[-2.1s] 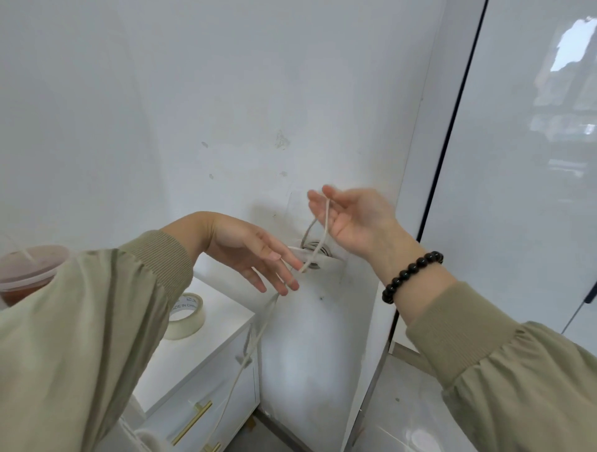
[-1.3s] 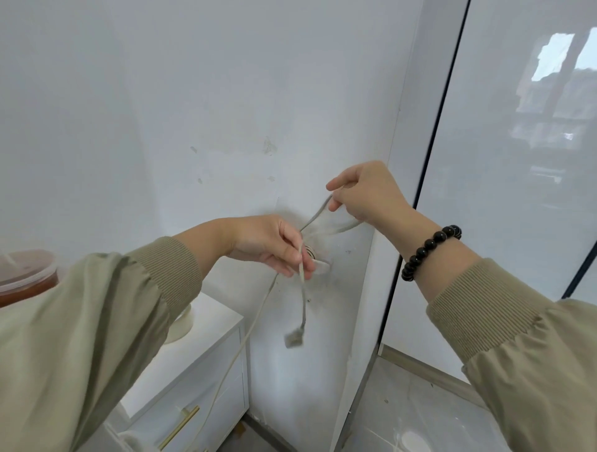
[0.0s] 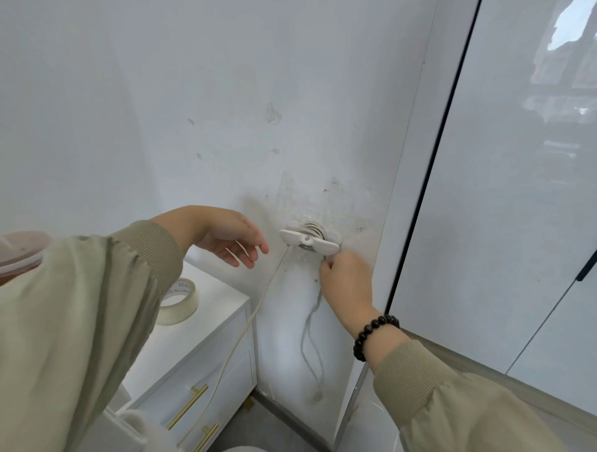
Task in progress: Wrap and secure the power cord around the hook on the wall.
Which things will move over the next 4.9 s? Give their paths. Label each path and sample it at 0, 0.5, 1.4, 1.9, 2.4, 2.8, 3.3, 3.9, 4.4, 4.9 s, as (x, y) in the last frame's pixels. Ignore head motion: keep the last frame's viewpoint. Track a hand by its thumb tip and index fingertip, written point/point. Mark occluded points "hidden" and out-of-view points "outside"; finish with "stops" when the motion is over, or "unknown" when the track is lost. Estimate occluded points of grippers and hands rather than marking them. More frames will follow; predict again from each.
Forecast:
white power cord with plug: (313, 231) (311, 229) (303, 228) (284, 205) (288, 204) (302, 214) (309, 223) (325, 228) (312, 229) (310, 229)
left hand: (257, 245)/(265, 255) (269, 275)/(288, 276) (281, 208)/(271, 215) (279, 195)/(271, 211) (281, 211)/(282, 221) (269, 235)/(272, 236) (290, 259)/(312, 258) (294, 264)/(331, 247) (276, 241)/(303, 239) (252, 256)/(266, 265)
right hand: (332, 259)/(333, 279) (316, 263)/(305, 257) (320, 238)/(314, 233) (293, 203)/(315, 226) (290, 224)/(312, 231) (326, 197)/(315, 198) (332, 182)/(321, 173) (372, 234)/(371, 244) (336, 268)/(342, 276) (323, 260)/(324, 279)

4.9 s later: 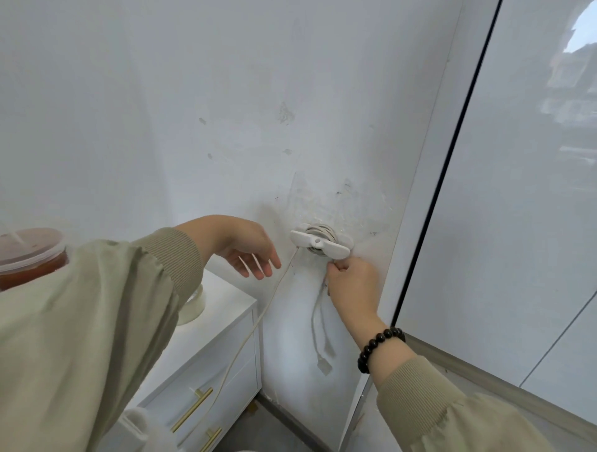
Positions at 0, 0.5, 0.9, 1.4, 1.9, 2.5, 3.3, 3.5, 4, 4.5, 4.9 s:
white power cord with plug: (321, 232) (321, 232) (322, 231) (311, 230) (292, 214) (312, 221) (321, 228) (322, 230) (316, 228) (323, 232) (325, 236)
left hand: (261, 258)/(276, 268) (278, 261)/(286, 272) (289, 231)/(270, 237) (304, 207)/(276, 211) (282, 218)/(275, 232) (296, 208)/(301, 218) (299, 223)/(296, 229) (307, 226)/(300, 233) (305, 220)/(307, 231) (314, 238)/(314, 243) (320, 230)/(312, 244)
right hand: (334, 264)/(335, 284) (324, 267)/(321, 266) (348, 231)/(344, 232) (315, 232)/(325, 238) (296, 210)/(315, 223) (320, 199)/(320, 212) (353, 203)/(335, 192) (348, 207)/(331, 199) (345, 198)/(337, 202) (339, 229)/(342, 244) (320, 259)/(314, 265)

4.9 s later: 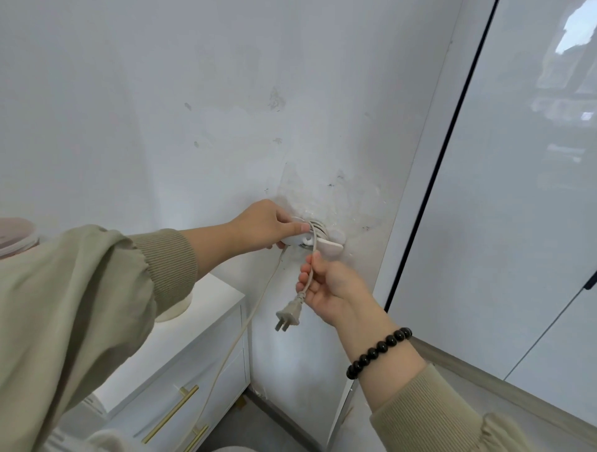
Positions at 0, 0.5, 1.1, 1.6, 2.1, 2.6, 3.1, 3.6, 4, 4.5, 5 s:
left hand: (311, 225)/(302, 239) (312, 228)/(303, 238) (311, 228)/(301, 239) (307, 231)/(297, 240) (308, 229)/(292, 240) (304, 230)/(298, 226) (310, 226)/(298, 222) (308, 233)/(301, 223) (309, 234)/(301, 224) (305, 234)/(299, 227) (300, 232)/(298, 235)
right hand: (310, 254)/(304, 261) (307, 255)/(296, 264) (305, 249)/(294, 266) (304, 250)/(296, 270) (305, 245)/(294, 268) (310, 243)/(297, 251) (307, 247)/(297, 270) (308, 248)/(298, 270) (307, 249)/(299, 274) (307, 246)/(299, 265) (324, 261)/(311, 264)

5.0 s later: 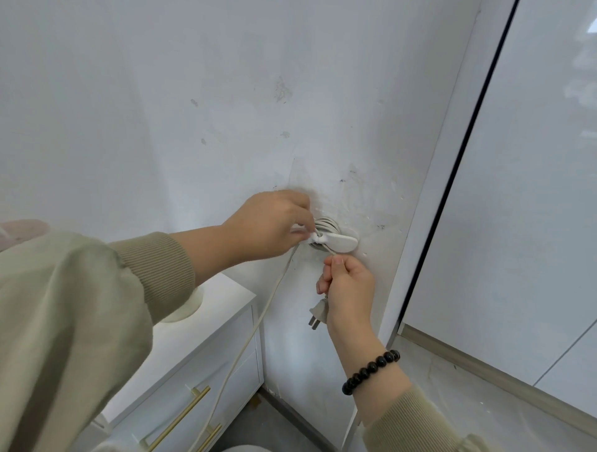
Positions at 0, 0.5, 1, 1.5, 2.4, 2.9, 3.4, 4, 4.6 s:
white power cord with plug: (326, 226) (327, 227) (326, 226) (326, 227) (319, 236) (325, 225) (314, 227) (313, 226) (320, 227)
left hand: (310, 231)/(308, 234) (316, 244)/(304, 234) (311, 236)/(306, 230) (307, 233)/(316, 219) (304, 235)/(341, 235) (286, 224)/(317, 217) (277, 233)/(291, 225) (296, 218)/(298, 221) (280, 210)/(296, 207)
right hand: (336, 261)/(322, 264) (335, 255)/(323, 266) (332, 255)/(321, 266) (333, 264)/(326, 270) (373, 217)/(380, 226) (355, 196)/(354, 174) (306, 196)/(302, 185) (334, 221)/(321, 223) (339, 197)/(323, 194)

